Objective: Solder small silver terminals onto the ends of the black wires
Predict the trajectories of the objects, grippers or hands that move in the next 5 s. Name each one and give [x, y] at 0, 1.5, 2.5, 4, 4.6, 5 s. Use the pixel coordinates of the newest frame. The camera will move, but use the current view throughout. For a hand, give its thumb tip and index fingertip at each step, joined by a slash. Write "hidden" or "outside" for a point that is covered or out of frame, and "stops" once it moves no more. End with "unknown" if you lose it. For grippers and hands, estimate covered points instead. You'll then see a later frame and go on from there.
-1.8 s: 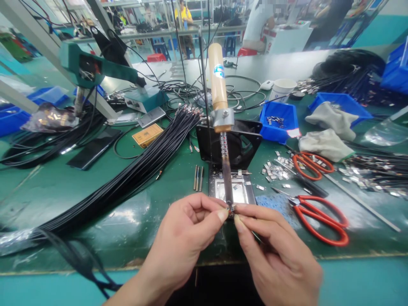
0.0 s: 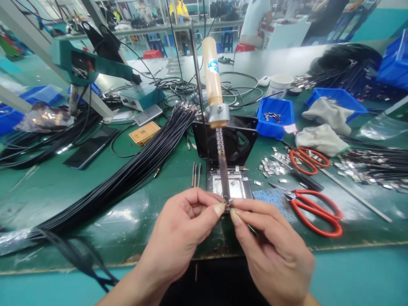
thin wire with small silver terminal: [227, 206] [229, 242] [233, 247] [237, 241] stops
left hand: [226, 202]/[221, 212] [228, 243]/[236, 242] [233, 249]/[243, 255] [238, 239]/[231, 249] [237, 238]/[228, 249] [237, 238]/[224, 250]
right hand: [239, 219]/[232, 217] [236, 231]/[239, 245] [239, 232]/[242, 247] [244, 240]/[247, 248] [243, 238]/[246, 248] [241, 237]/[244, 244]

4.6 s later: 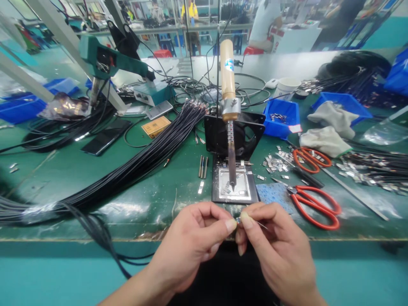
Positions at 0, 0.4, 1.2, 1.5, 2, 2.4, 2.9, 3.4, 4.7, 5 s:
thin wire with small silver terminal: [238, 220] [238, 219] [239, 209] [237, 205] [237, 206] [236, 201] [235, 195] [234, 193] stops
left hand: [240, 218]/[231, 228] [240, 218]/[228, 228] [239, 207]/[226, 217] [238, 204]/[224, 214] [237, 203]/[227, 212] [238, 199]/[224, 209] [237, 194]/[224, 202] [236, 193]/[224, 201] [235, 189]/[223, 197] [237, 188]/[223, 196]
right hand: [245, 219]/[248, 227] [244, 218]/[246, 224] [250, 214]/[250, 216] [247, 216]/[247, 218] [245, 216]/[245, 218] [243, 211]/[245, 214] [241, 204]/[242, 206] [241, 202]/[242, 205] stops

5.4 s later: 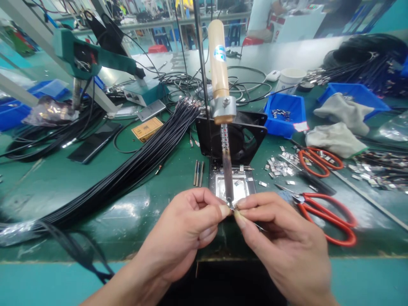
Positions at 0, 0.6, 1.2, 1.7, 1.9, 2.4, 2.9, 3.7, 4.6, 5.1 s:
thin wire with small silver terminal: [233, 207] [232, 207] [233, 207] [233, 207] [233, 206] [234, 209] [237, 228] [238, 235] [238, 237] [236, 220]
left hand: [236, 207]/[221, 217] [236, 204]/[221, 214] [236, 205]/[220, 215] [234, 203]/[220, 214] [236, 204]/[220, 214] [237, 207]/[222, 218] [235, 228]/[232, 240] [237, 232]/[234, 247] [241, 234]/[230, 249] [237, 218]/[225, 233]
right hand: [241, 217]/[240, 222] [241, 217]/[240, 223] [241, 218]/[241, 222] [241, 216]/[241, 220] [241, 217]/[241, 219] [243, 220]/[243, 225] [244, 228]/[246, 234] [245, 233]/[249, 242] [243, 234]/[247, 244] [249, 224]/[249, 225]

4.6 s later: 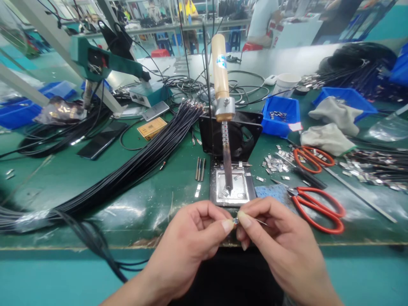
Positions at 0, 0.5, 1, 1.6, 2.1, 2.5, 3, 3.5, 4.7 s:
thin wire with small silver terminal: [235, 221] [234, 207] [231, 202] [230, 199] stops
left hand: [238, 218]/[228, 232] [235, 204]/[224, 218] [232, 198]/[221, 210] [234, 196]/[222, 208] [235, 194]/[221, 207] stops
right hand: [240, 218]/[244, 228] [245, 211]/[246, 211] [241, 213]/[240, 213] [239, 211]/[238, 211] [238, 210]/[237, 209] [237, 206]/[236, 207] stops

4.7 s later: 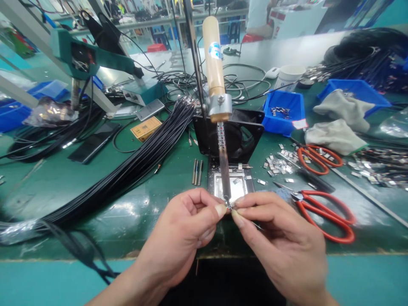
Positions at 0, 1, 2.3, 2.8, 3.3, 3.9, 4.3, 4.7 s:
thin wire with small silver terminal: [229, 207] [229, 207] [235, 224] [237, 227] [237, 226] [235, 219] [233, 216] [232, 214]
left hand: [232, 202]/[218, 215] [233, 203]/[218, 219] [233, 224]/[228, 237] [236, 229]/[233, 240] [238, 226]/[234, 238] [235, 218]/[224, 231] [234, 214]/[223, 227] [233, 214]/[223, 227]
right hand: [239, 217]/[238, 220] [240, 217]/[239, 222] [244, 226]/[249, 233] [245, 225]/[249, 233] [245, 224]/[249, 232] [246, 225]/[249, 229] [242, 227]/[243, 229] [241, 225]/[242, 228]

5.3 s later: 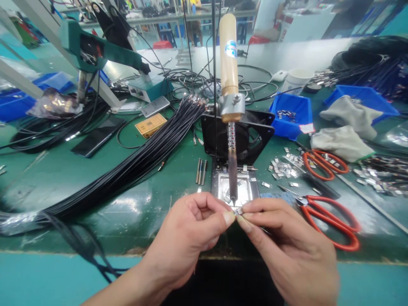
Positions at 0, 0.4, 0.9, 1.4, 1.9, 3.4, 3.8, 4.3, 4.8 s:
thin wire with small silver terminal: [237, 211] [235, 207] [235, 206] [234, 206] [235, 206] [239, 225] stops
left hand: [240, 212]/[226, 223] [238, 207]/[225, 219] [239, 205]/[224, 218] [237, 205]/[224, 216] [238, 204]/[224, 217] [235, 230]/[236, 244] [239, 225]/[235, 237] [240, 226]/[234, 236] [239, 223]/[227, 237]
right hand: [244, 223]/[243, 224] [243, 219]/[244, 222] [243, 216]/[242, 220] [243, 216]/[243, 220] [242, 218]/[243, 220] [245, 218]/[247, 227] [248, 221]/[252, 228] stops

